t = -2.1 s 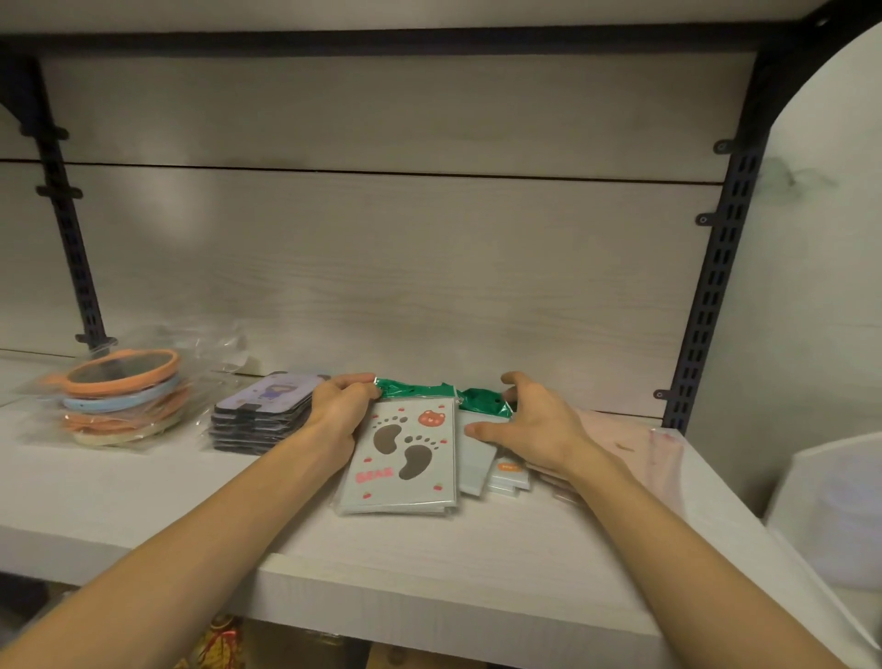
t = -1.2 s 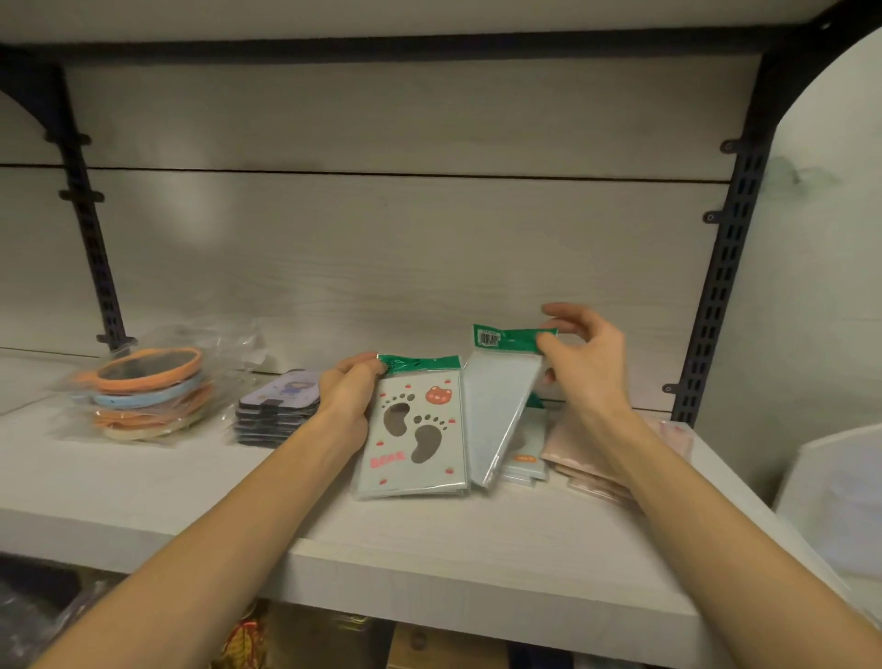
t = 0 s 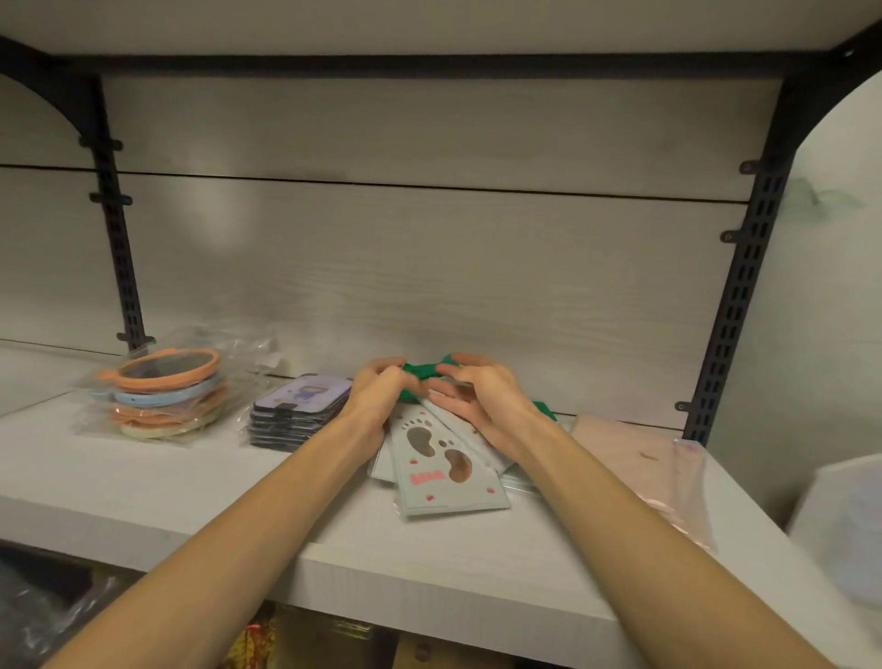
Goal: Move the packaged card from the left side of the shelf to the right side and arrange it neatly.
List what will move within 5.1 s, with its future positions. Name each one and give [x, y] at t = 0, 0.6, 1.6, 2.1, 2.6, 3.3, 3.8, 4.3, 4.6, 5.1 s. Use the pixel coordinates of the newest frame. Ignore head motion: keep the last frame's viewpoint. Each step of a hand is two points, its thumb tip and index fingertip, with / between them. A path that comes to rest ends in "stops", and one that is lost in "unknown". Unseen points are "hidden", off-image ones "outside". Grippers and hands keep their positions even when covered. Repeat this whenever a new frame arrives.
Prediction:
footprint card packs with pink lettering: [437, 459] [430, 484] [421, 516] [426, 521] [427, 529] [423, 531] [418, 534] [420, 535] stops
footprint card pack with red bear face: [460, 430] [460, 427] [427, 448] [422, 460] hidden hidden hidden hidden hidden hidden
footprint card pack with white cat: [538, 467] [535, 471] [517, 433] [514, 432] [442, 460] [439, 456] [435, 457] [417, 464] [413, 498] [432, 502]
footprint card pack with orange bear: hidden hidden hidden hidden [513, 456] [510, 457] [524, 409] [494, 423] [442, 445] [449, 445]
left hand: [432, 387]/[417, 364] [418, 390]/[411, 366] [410, 399]/[411, 370] [427, 383]/[416, 388] [422, 413]/[422, 391] [415, 407]/[416, 388] [410, 399]/[413, 379] [413, 409]/[413, 392] [412, 393]/[417, 395] [433, 413]/[432, 380]
right hand: [447, 377]/[448, 362] [494, 405]/[492, 403] [541, 378]/[536, 381] [533, 367]/[530, 378] [507, 402]/[528, 395] [535, 424]/[537, 418] [568, 347]/[562, 338] [524, 368]/[528, 353] [475, 405]/[474, 386] [495, 378]/[508, 368]

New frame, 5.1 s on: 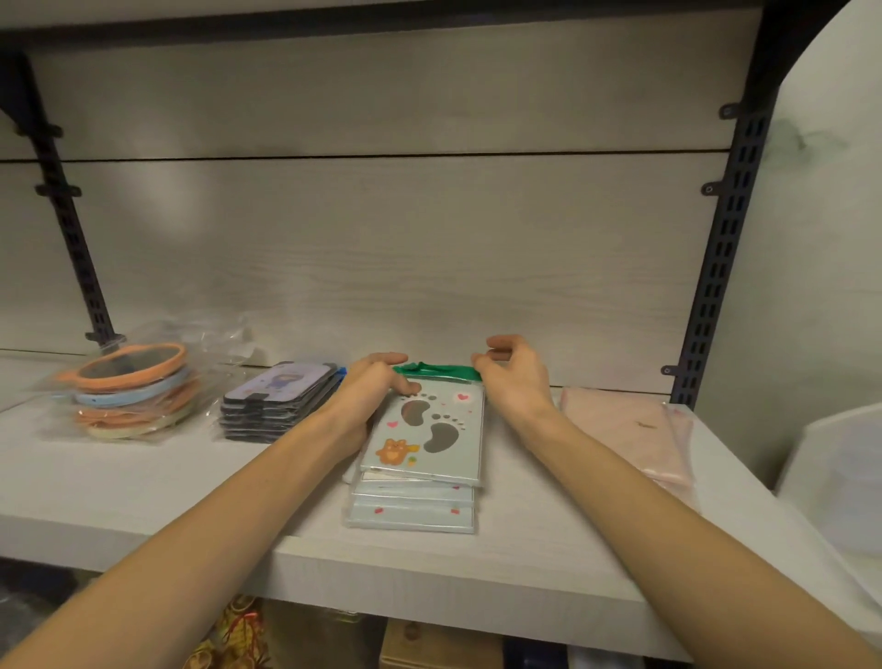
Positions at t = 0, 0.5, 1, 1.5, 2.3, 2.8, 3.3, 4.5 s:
footprint card packs with pink lettering: [411, 517] [433, 466] hidden hidden hidden hidden hidden hidden
footprint card pack with white cat: [411, 484] [432, 449] hidden hidden hidden hidden hidden hidden
footprint card pack with orange bear: [430, 425] [438, 355] [451, 381] [448, 379] [431, 398] [429, 414] stops
left hand: [412, 393]/[410, 360] [408, 319]/[386, 260] [433, 354]/[372, 298] [426, 374]/[407, 313] [392, 403]/[402, 399] [407, 421]/[396, 381] [403, 424]/[397, 377] [601, 428]/[581, 402]
right hand: [474, 354]/[487, 342] [450, 381]/[468, 324] [465, 402]/[484, 332] [465, 405]/[493, 316] [455, 410]/[459, 408] [437, 465]/[461, 411] [442, 452]/[459, 422] [625, 433]/[655, 423]

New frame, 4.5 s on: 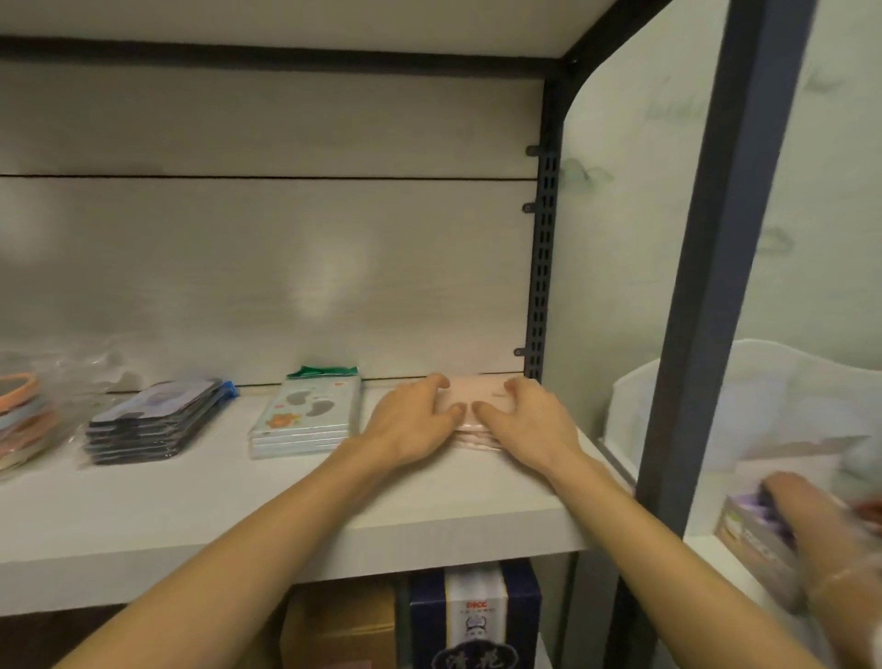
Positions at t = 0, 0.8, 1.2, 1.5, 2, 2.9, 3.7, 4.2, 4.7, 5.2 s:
stack of pink quilted packs: [473, 400] [457, 406] [463, 409] [465, 413] [466, 412] [466, 415] [465, 413] [460, 375] [448, 374] [451, 380]
left hand: [460, 401]/[447, 383] [410, 406]/[406, 387] [427, 415]/[422, 393] [421, 414]/[422, 395] [432, 417]/[431, 393] [462, 421]/[432, 395] [436, 426]/[413, 373] [440, 397]/[424, 338] [421, 382]/[413, 343] [436, 374]/[412, 336]
right hand: [476, 401]/[502, 393] [498, 410]/[518, 392] [514, 413]/[511, 394] [528, 412]/[510, 396] [541, 414]/[528, 395] [479, 409]/[498, 404] [496, 419]/[505, 370] [491, 341]/[508, 325] [487, 302]/[498, 305] [487, 323]/[481, 279]

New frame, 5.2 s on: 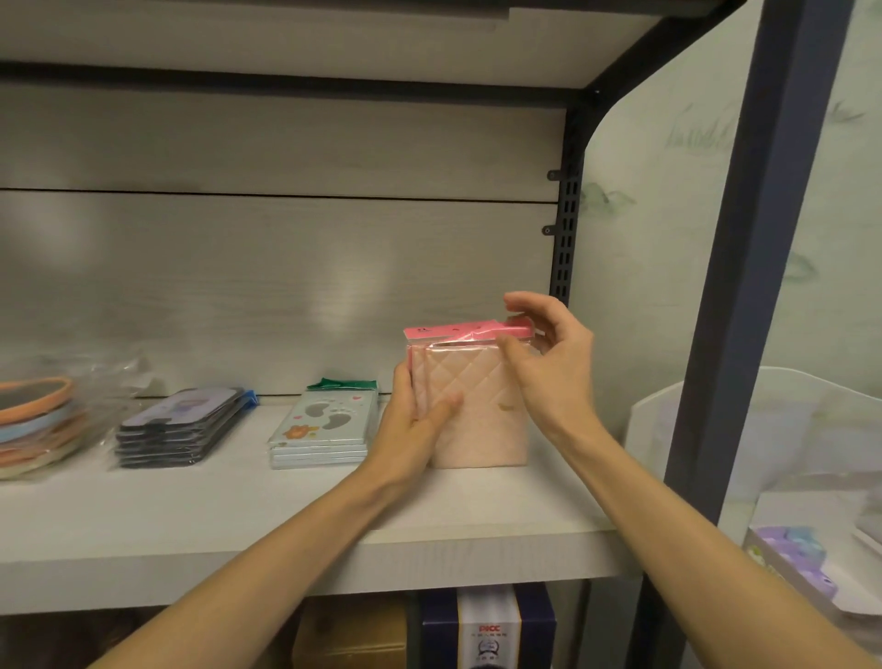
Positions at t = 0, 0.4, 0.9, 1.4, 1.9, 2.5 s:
stack of pink quilted packs: [471, 399] [465, 394] [482, 413] [482, 432] [479, 429] [481, 424]
left hand: [456, 391]/[433, 353] [451, 392]/[443, 363] [462, 395]/[447, 390] [467, 410]/[436, 398] [494, 462]/[447, 413] [486, 471]/[448, 411]
right hand: [508, 343]/[504, 300] [505, 358]/[526, 328] [503, 407]/[505, 393] [503, 416]/[517, 407] [502, 411]/[517, 406] [517, 421]/[519, 423]

